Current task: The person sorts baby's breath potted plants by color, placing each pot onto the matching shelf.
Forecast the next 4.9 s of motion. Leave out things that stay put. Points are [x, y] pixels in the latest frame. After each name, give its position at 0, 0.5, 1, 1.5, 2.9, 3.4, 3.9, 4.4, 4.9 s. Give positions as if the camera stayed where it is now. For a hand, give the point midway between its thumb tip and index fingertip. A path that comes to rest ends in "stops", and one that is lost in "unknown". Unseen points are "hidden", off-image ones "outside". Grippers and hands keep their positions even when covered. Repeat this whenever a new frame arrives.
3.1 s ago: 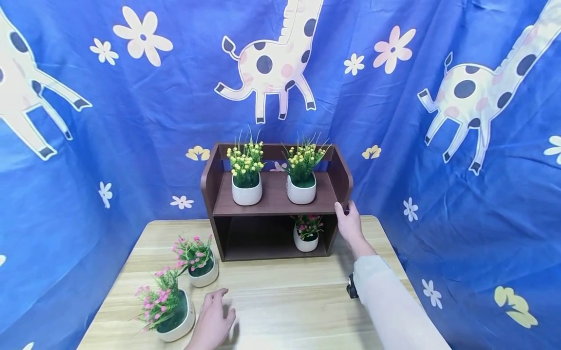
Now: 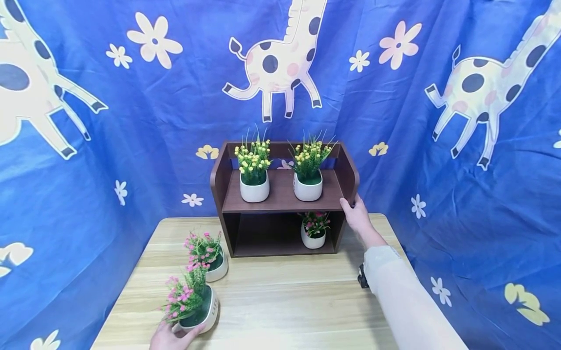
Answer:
pink baby's breath in white pot: [195, 305] [215, 302] [233, 296] [249, 286] [279, 256] [280, 248] [281, 241] [283, 237] [283, 233]
left hand: [177, 318] [197, 315] [214, 308] [231, 298] [262, 263] [262, 255] [264, 248] [266, 243] [264, 239]

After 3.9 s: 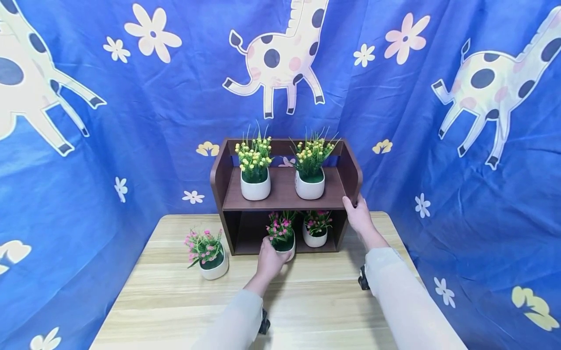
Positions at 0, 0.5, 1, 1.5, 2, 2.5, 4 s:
pink baby's breath in white pot: [282, 239] [284, 235] [284, 231] stops
left hand: [265, 246] [266, 241] [265, 236] [265, 234] [265, 234] [267, 234] [244, 265]

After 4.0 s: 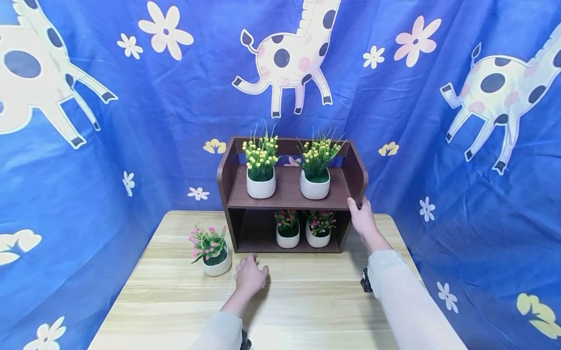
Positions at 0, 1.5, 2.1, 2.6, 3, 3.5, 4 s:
left hand: [247, 262] [195, 280] [195, 267] [199, 260] [199, 260] [199, 264] [201, 270]

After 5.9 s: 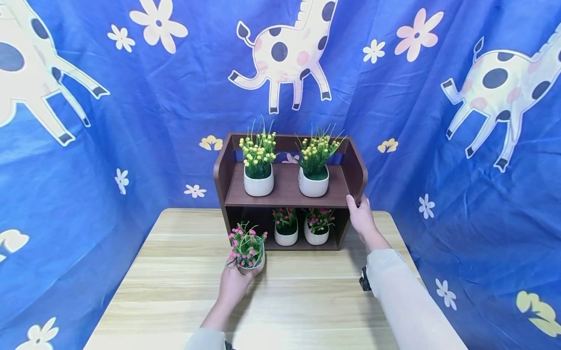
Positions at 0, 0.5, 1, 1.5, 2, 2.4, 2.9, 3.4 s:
pink baby's breath in white pot: [250, 251] [254, 243] [255, 237] [256, 231] [257, 228] [257, 226] [257, 225] hidden
left hand: [234, 261] [239, 254] [240, 247] [239, 240] [238, 236] [237, 232] [237, 231] unknown

